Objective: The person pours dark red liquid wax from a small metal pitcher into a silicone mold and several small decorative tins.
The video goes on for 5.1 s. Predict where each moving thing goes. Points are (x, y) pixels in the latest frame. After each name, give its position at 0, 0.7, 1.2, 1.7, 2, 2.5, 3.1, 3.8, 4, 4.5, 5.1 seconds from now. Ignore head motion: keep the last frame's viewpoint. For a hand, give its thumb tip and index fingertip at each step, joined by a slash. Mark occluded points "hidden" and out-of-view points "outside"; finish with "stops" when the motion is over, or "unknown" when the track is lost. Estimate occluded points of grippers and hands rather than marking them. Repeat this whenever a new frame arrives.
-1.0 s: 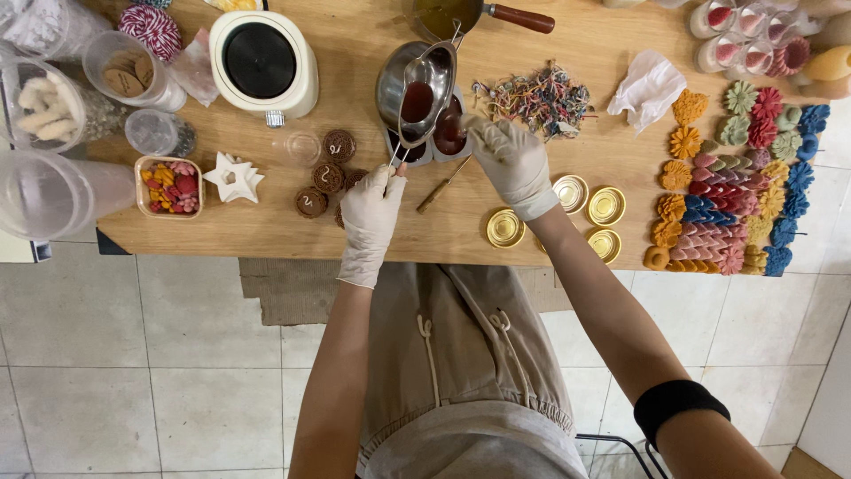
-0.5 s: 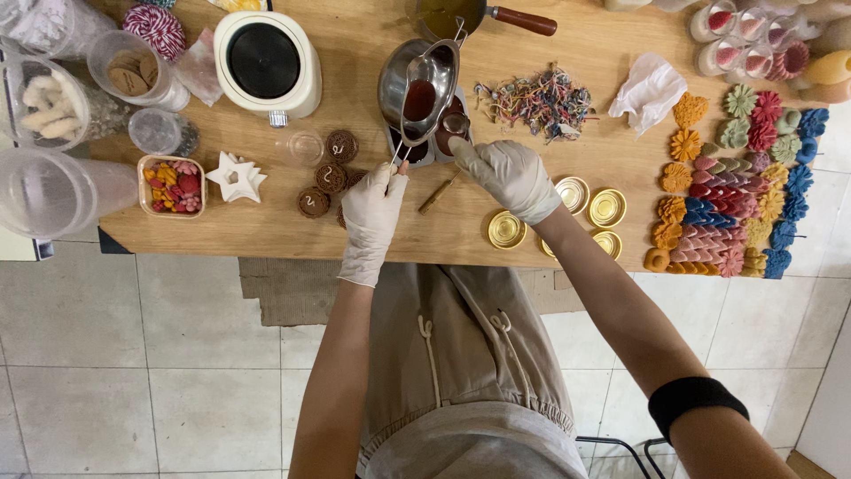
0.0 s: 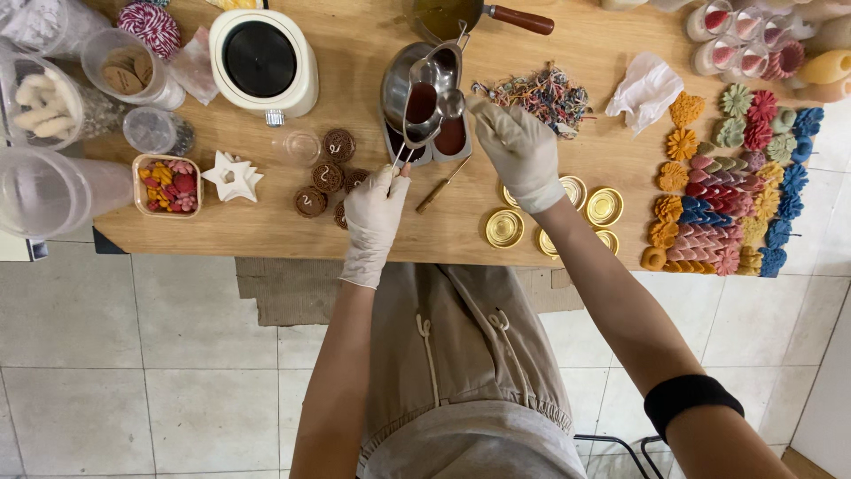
stainless steel pouring pot: (420, 90) (441, 101) (430, 98) (418, 91) (418, 90) (422, 91) (441, 93) (417, 86) (414, 84) stops
small metal spoon: (452, 102) (449, 86) (449, 116) (458, 127) (457, 123) (450, 97) (454, 82) (453, 118) (459, 122) (458, 118) (452, 87)
left hand: (405, 170)/(396, 173) (419, 180)/(411, 185) (413, 179)/(405, 179) (402, 171)/(394, 173) (402, 169)/(394, 174) (407, 172)/(398, 175) (421, 175)/(411, 175) (403, 168)/(393, 166) (399, 165)/(390, 164) stops
right hand: (481, 121)/(475, 96) (471, 107)/(468, 95) (487, 107)/(479, 102) (481, 137)/(479, 124) (473, 154)/(462, 135) (482, 118)/(483, 95) (467, 99)/(465, 96) (491, 115)/(483, 110) (484, 131)/(482, 119) (472, 154)/(461, 136) (491, 97)/(486, 87)

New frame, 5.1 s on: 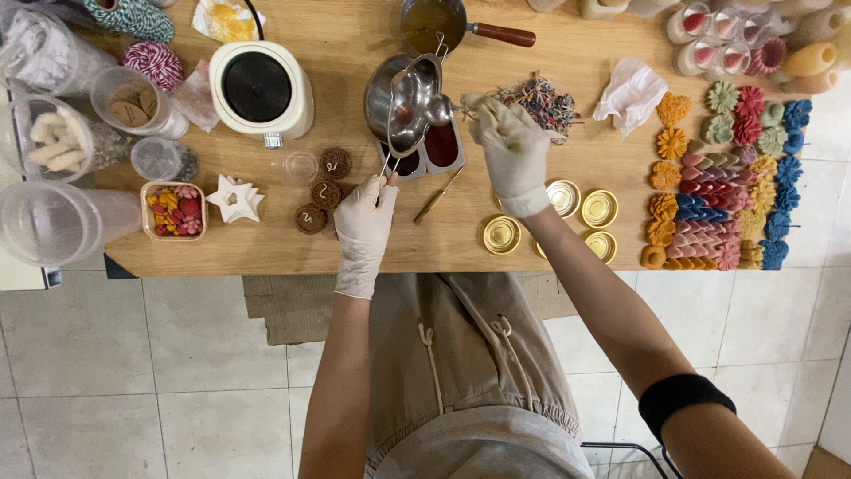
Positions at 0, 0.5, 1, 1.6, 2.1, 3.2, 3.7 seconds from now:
stainless steel pouring pot: (403, 102) (424, 107) (418, 107) (409, 105) (409, 107) (396, 103) (399, 101)
small metal spoon: (440, 109) (435, 100) (437, 129) (446, 128) (434, 112) (443, 122) (443, 117)
right hand: (477, 116)/(472, 107) (440, 120)/(440, 103) (474, 123)/(464, 127) (458, 164)/(452, 145) (463, 145)/(459, 121) (479, 136)/(475, 123) (462, 169)/(446, 147)

